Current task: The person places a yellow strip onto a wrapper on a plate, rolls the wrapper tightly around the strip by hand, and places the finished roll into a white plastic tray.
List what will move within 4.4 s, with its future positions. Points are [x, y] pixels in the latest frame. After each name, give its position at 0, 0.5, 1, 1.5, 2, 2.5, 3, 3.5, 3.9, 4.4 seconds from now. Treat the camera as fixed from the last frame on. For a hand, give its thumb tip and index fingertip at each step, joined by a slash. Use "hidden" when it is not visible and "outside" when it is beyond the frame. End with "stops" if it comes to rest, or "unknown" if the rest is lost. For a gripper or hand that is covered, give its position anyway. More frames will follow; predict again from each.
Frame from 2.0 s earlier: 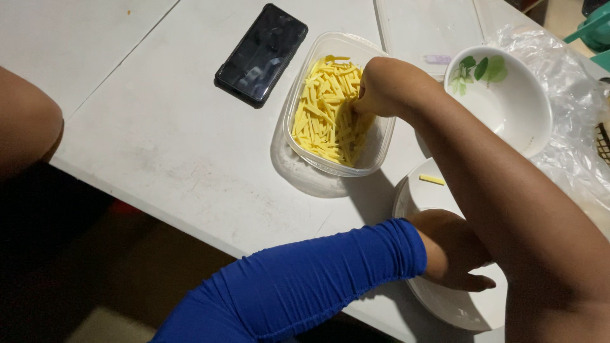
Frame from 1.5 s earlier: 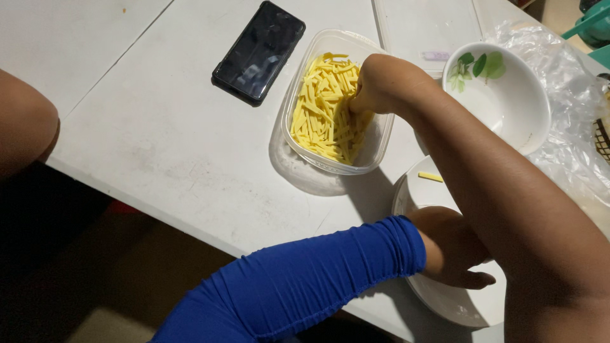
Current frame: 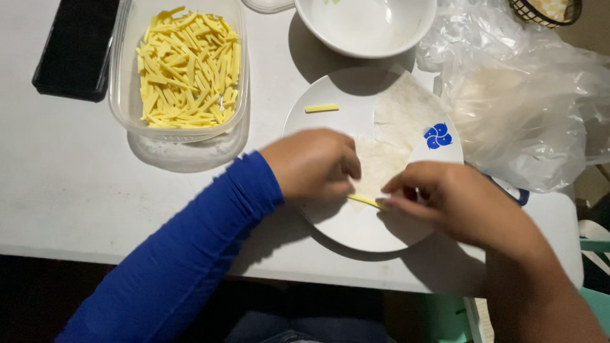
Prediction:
thin white spring roll wrapper: [377, 170] [377, 170] [370, 157] [372, 156] [374, 158] [373, 157] [373, 155] [373, 155] [372, 152] [374, 150]
left hand: [348, 189]/[352, 178] [347, 196]/[343, 196] [354, 200]/[351, 196] [355, 198]/[353, 196] [358, 201]/[351, 194] [354, 201]/[348, 198] [355, 198]/[350, 194] [359, 197]/[350, 193] [355, 192]/[356, 190] [355, 191]/[354, 190]
right hand: [384, 206]/[386, 200] [381, 211]/[380, 195] [371, 210]/[373, 194] [372, 207]/[377, 196] [369, 205]/[374, 195] [368, 202]/[376, 197] [371, 208]/[369, 198] [368, 205]/[369, 194] [371, 199]/[376, 194] [371, 203]/[376, 192]

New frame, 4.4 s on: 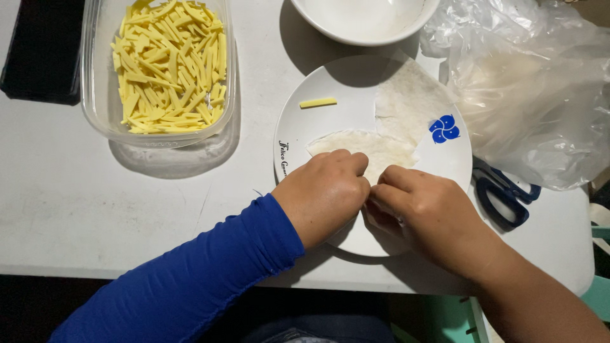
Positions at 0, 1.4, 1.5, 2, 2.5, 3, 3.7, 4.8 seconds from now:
thin white spring roll wrapper: [374, 154] [377, 158] [377, 158] [357, 164] [367, 169] [380, 166] [357, 169] [362, 178]
left hand: [353, 198]/[352, 197] [357, 194]/[352, 192] [357, 192]/[352, 192] [359, 228]/[370, 186] [393, 260]/[364, 180] [406, 256]/[373, 157] [368, 257]/[355, 189] [365, 258]/[351, 188]
right hand: [371, 211]/[376, 200] [372, 205]/[378, 192] [372, 200]/[377, 190] [367, 210]/[374, 199] [424, 169]/[421, 151] [393, 191]/[394, 178] [368, 207]/[374, 200] outside/[369, 11]

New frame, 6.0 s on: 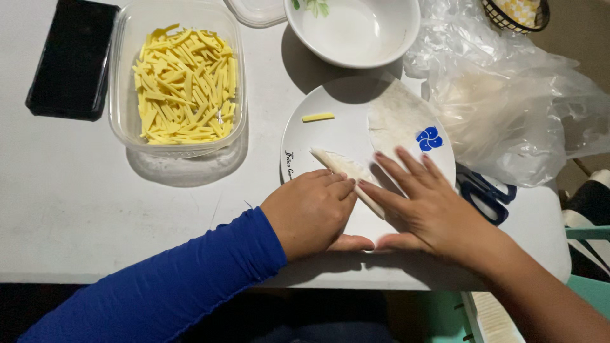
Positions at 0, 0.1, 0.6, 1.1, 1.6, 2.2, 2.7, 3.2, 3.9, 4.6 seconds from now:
thin white spring roll wrapper: [352, 178] [351, 180] [354, 181] [361, 181] [373, 189] [378, 179] [380, 172] [387, 189] [408, 223] [568, 315]
left hand: [369, 245]/[347, 191] [368, 244]/[346, 192] [362, 245]/[342, 204] [374, 251]/[353, 193] [383, 263]/[364, 172] [391, 252]/[380, 154] [400, 232]/[392, 141] [365, 189]/[370, 183] [396, 225]/[400, 216] [267, 200]/[264, 176]
right hand: [378, 248]/[365, 182] [369, 242]/[354, 173] [360, 235]/[351, 161] [387, 262]/[389, 192] [409, 220]/[406, 169] [403, 192]/[403, 176] [387, 187]/[395, 174] [396, 201]/[395, 177] [414, 231]/[411, 206] [558, 322]/[558, 317]

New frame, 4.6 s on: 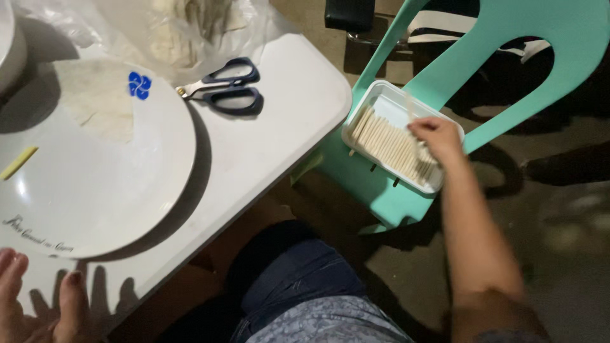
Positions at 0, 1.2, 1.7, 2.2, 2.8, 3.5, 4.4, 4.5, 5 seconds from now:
thin white spring roll wrapper: [97, 97] [97, 97] [97, 97] [97, 97] [63, 149] [95, 181] stops
left hand: [66, 280]/[25, 271] [92, 277]/[66, 269] [16, 287]/outside outside [9, 219]/outside outside [69, 252]/[75, 245] [77, 253]/[85, 245] [101, 248]/[107, 235]
right hand: [411, 126]/[410, 122] [369, 128]/[370, 127] [444, 55]/[443, 66] [49, 120]/[39, 92] [14, 122]/[15, 113] [97, 147]/[90, 117] outside outside outside

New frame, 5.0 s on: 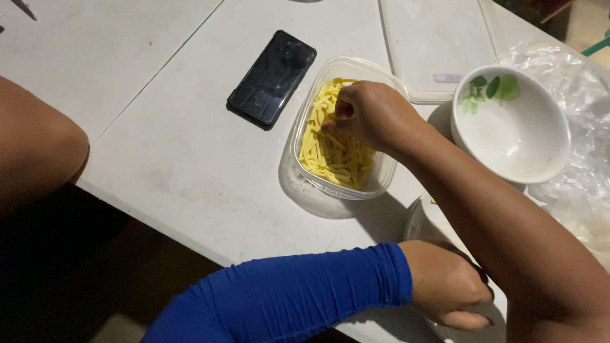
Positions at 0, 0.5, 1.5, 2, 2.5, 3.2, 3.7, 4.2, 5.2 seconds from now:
yellow cheese strip: hidden hidden [509, 254] [516, 265] [519, 267] [530, 263] [510, 279] [508, 285] [513, 287]
left hand: [481, 328]/[464, 304] [485, 322]/[466, 300] [504, 258]/[507, 238] [512, 272]/[512, 261] [382, 122]/[382, 117] [359, 132]/[367, 128] [361, 129]/[364, 120] [391, 133]/[393, 127] [491, 283]/[485, 283]
right hand: [328, 126]/[341, 114] [350, 110]/[353, 107] [542, 267]/[533, 258] [525, 278]/[518, 255] [523, 280]/[517, 263] [533, 277]/[526, 262] [518, 289]/[510, 273] [534, 291]/[528, 268] [516, 298]/[515, 283]

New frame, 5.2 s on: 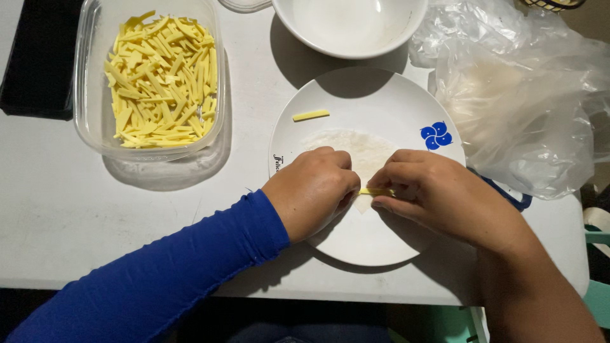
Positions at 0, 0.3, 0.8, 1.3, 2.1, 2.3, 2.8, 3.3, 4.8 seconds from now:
left hand: [348, 198]/[342, 201] [353, 206]/[344, 203] [353, 199]/[345, 197] [352, 195]/[347, 192] [359, 185]/[348, 185] [355, 196]/[347, 194] stops
right hand: [372, 204]/[374, 188] [371, 218]/[371, 188] [369, 202]/[372, 190] [371, 196]/[379, 190] [369, 189]/[376, 184] [367, 190]/[373, 184] [374, 191]/[374, 179] [368, 200]/[369, 190] [373, 200]/[370, 188]

